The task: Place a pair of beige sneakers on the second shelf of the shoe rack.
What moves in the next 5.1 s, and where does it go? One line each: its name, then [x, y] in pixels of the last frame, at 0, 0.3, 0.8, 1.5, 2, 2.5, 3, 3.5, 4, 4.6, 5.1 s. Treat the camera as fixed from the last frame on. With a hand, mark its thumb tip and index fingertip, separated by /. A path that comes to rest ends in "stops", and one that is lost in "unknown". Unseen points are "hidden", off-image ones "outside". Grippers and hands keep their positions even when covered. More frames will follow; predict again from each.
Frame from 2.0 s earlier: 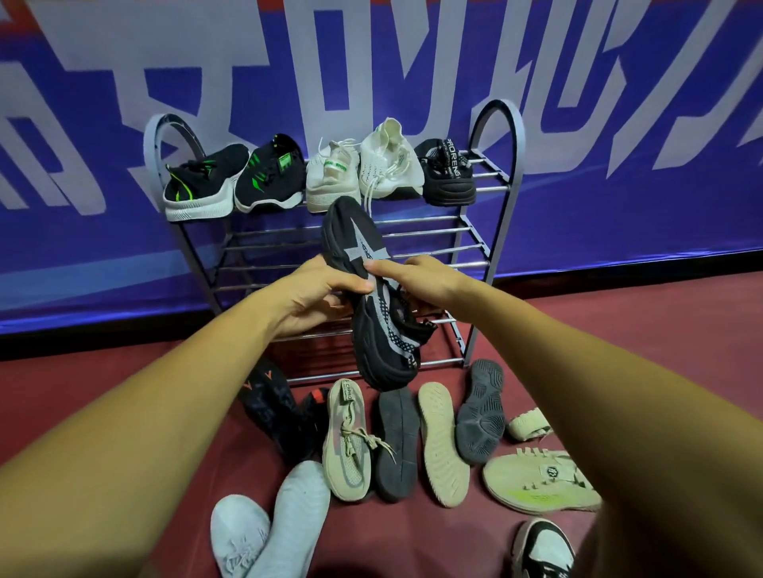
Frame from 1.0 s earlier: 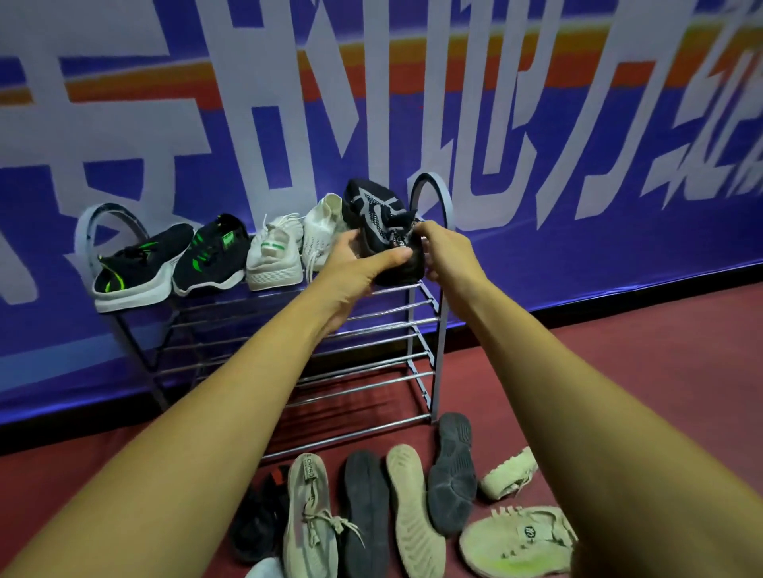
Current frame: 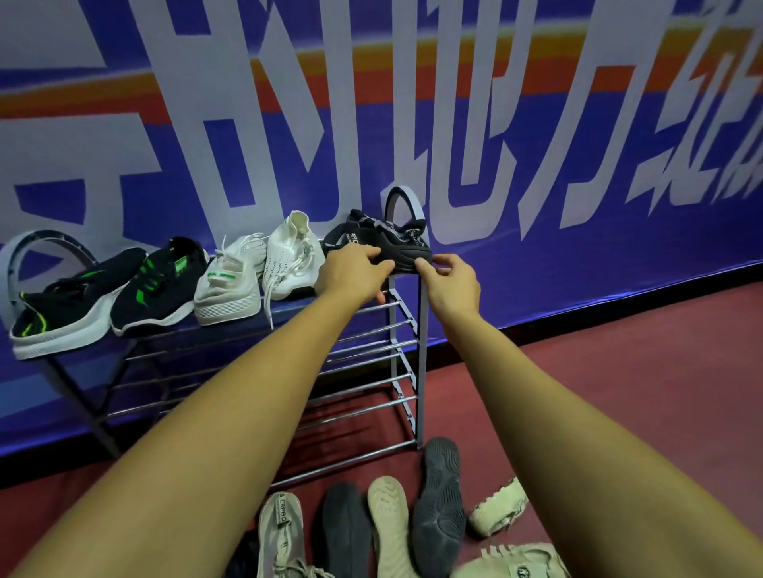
black platform shoe with grey pattern: [393, 243] [399, 258] stops
beige sneaker: [281, 537] [281, 537] [281, 537] [281, 537] [280, 570] [258, 510] [264, 476] [215, 440] [185, 394] [127, 383] [126, 376]
left hand: [393, 255]/[382, 244] [386, 297]/[383, 267] [280, 451]/[274, 446] outside/[268, 573] outside [250, 538]/[223, 544] [178, 511]/[201, 417] [177, 483]/[164, 432] [189, 454]/[170, 432] [149, 439]/[125, 418] [127, 427]/[116, 392]
right hand: [422, 257]/[432, 258] [413, 287]/[429, 285] [321, 426]/[336, 428] [302, 561]/[314, 552] outside [277, 496]/[273, 491] [253, 436]/[242, 442] [220, 411]/[217, 396] [199, 400]/[197, 414] [142, 437]/[144, 400] [124, 421]/[142, 390]

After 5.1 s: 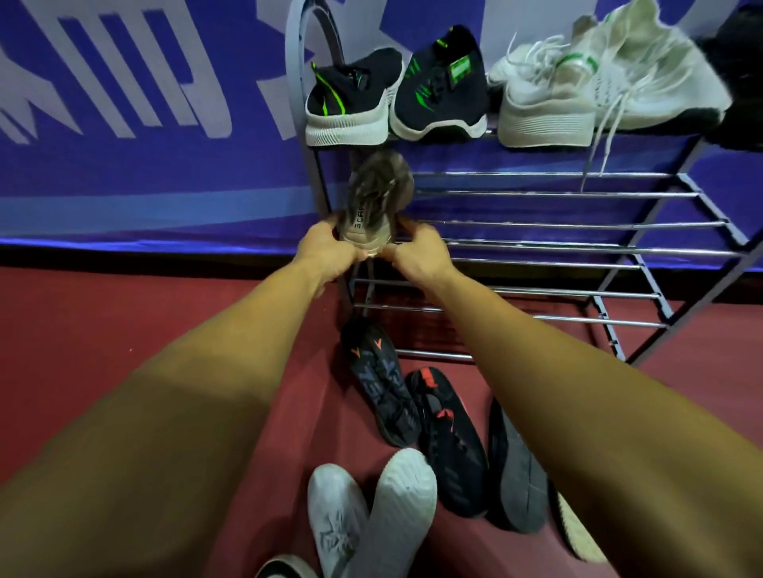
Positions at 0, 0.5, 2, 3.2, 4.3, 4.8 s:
beige sneaker: outside outside outside [723, 423] [482, 282] [513, 279]
left hand: [370, 257]/[353, 219] [388, 264]/[363, 237] [724, 509]/[709, 481] [675, 420]/[656, 398] [406, 288]/[404, 298] [433, 264]/[434, 289]
right hand: [371, 249]/[382, 223] [415, 269]/[413, 236] outside [735, 445]/[712, 400] [501, 278]/[522, 254] [499, 272]/[528, 239]

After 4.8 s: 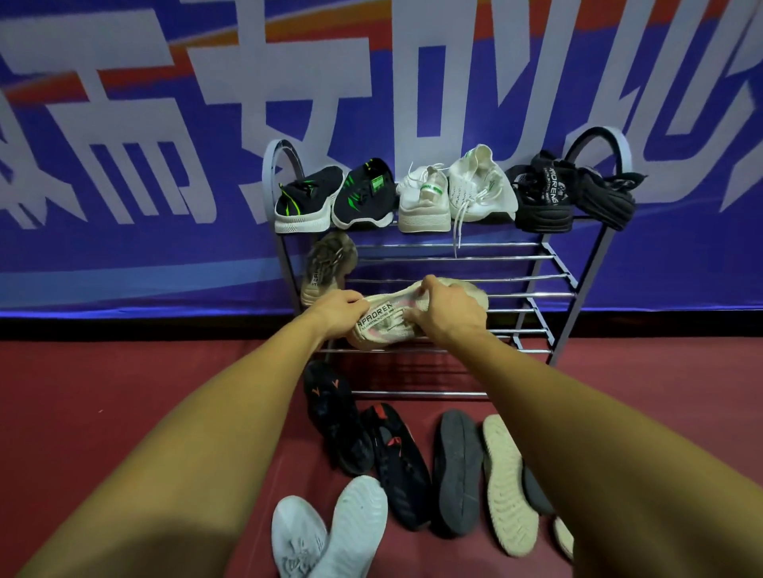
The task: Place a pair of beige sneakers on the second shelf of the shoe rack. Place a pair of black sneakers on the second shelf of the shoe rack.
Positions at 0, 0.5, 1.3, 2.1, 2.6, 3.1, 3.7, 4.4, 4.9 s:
beige sneaker: [411, 312] [404, 328] [381, 294] [369, 274] [371, 268] stops
left hand: [361, 305]/[361, 321] [363, 299]/[371, 290] [364, 330]/[371, 301] [353, 285]/[350, 281] [365, 294]/[360, 290] [372, 356]/[365, 330] [400, 430]/[400, 421] [391, 469]/[398, 450] [393, 462]/[407, 439]
right hand: [405, 310]/[425, 288] [424, 311]/[432, 304] [397, 284]/[403, 301] [365, 304]/[377, 290] [377, 298]/[382, 296] [411, 342]/[417, 328] [435, 442]/[440, 438] [417, 462]/[421, 456] [430, 446]/[431, 446]

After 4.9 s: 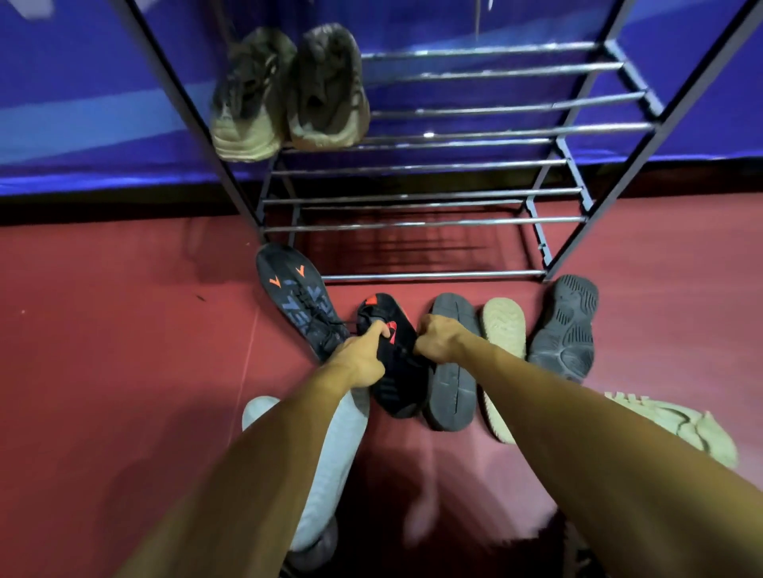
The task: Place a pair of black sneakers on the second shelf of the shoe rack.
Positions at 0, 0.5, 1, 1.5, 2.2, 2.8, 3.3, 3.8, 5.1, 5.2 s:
black sneaker with red heel tab: [393, 354] [425, 300] [452, 182] [429, 131] [406, 104] [406, 101] [402, 89] stops
black sneaker with red heel tab: [564, 329] [564, 329] [564, 329] [564, 329] [564, 329] [564, 329] [564, 329] [573, 341] [589, 310] [583, 288]
left hand: [375, 364]/[391, 337] [392, 303]/[415, 274] [430, 170]/[400, 110] [396, 186]/[403, 155] [395, 135]/[384, 132] [396, 165]/[375, 131] [446, 270]/[440, 241] [507, 335]/[508, 312] [555, 308]/[568, 285] [551, 281]/[560, 265]
right hand: [420, 343]/[421, 341] [471, 299]/[472, 303] [520, 188]/[517, 185] [475, 143]/[463, 128] [417, 124]/[445, 124] [428, 147]/[441, 143] [522, 244]/[546, 263] [567, 353]/[577, 352] [642, 279]/[635, 299] [628, 237]/[630, 264]

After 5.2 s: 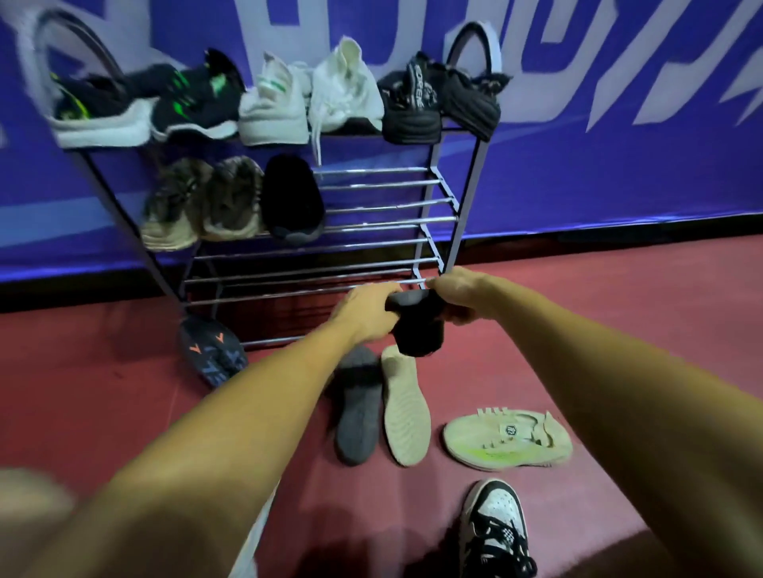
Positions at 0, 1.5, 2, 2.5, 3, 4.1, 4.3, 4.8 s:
black sneaker with red heel tab: [416, 321] [357, 241] [357, 214] [349, 210] [347, 208] [349, 197] stops
left hand: [392, 317]/[400, 307] [353, 265]/[350, 251] [359, 207]/[350, 223] [343, 219]/[327, 209] [333, 243]/[321, 216] [334, 355]/[334, 344] [339, 380]/[338, 377] [342, 406]/[343, 393]
right hand: [434, 284]/[434, 301] [387, 213]/[394, 233] [353, 213]/[374, 240] [358, 215]/[364, 213] [361, 221]/[366, 230] [356, 345]/[370, 343] [356, 360]/[369, 360] [367, 402]/[372, 408]

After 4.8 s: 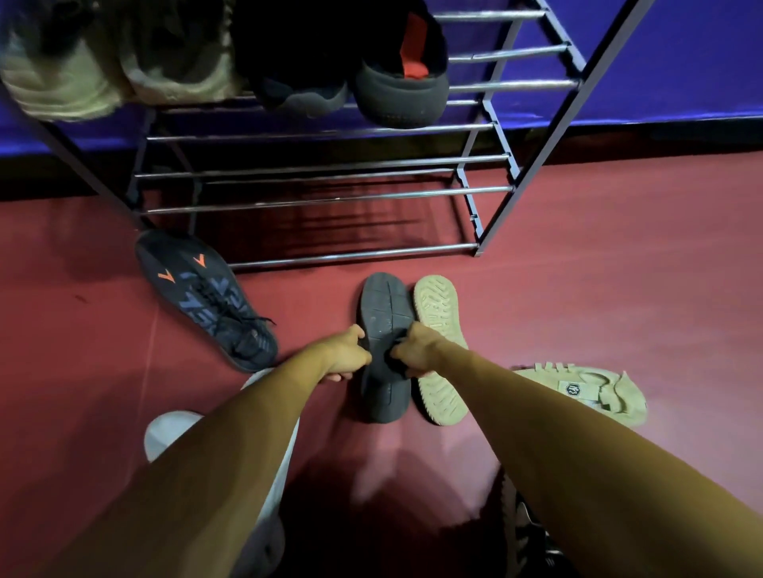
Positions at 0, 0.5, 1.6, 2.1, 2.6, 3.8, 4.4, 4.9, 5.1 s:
black sneaker with dark grey sole: [384, 347] [376, 338] [551, 105] [530, 48] [476, 23] [477, 26] [482, 23] stops
left hand: [368, 356]/[366, 336] [344, 338]/[370, 316] [464, 52]/[471, 85] [509, 77]/[511, 66] [488, 15]/[440, 15] [436, 89]/[431, 36] [223, 248]/[230, 207] [191, 314]/[193, 286] [183, 321]/[180, 287]
right hand: [399, 352]/[404, 357] [373, 326]/[385, 341] [677, 32]/[620, 85] [609, 26]/[581, 31] [540, 65]/[521, 70] [497, 137]/[503, 145] [290, 253]/[316, 238] [236, 312]/[261, 289] [226, 322]/[247, 302]

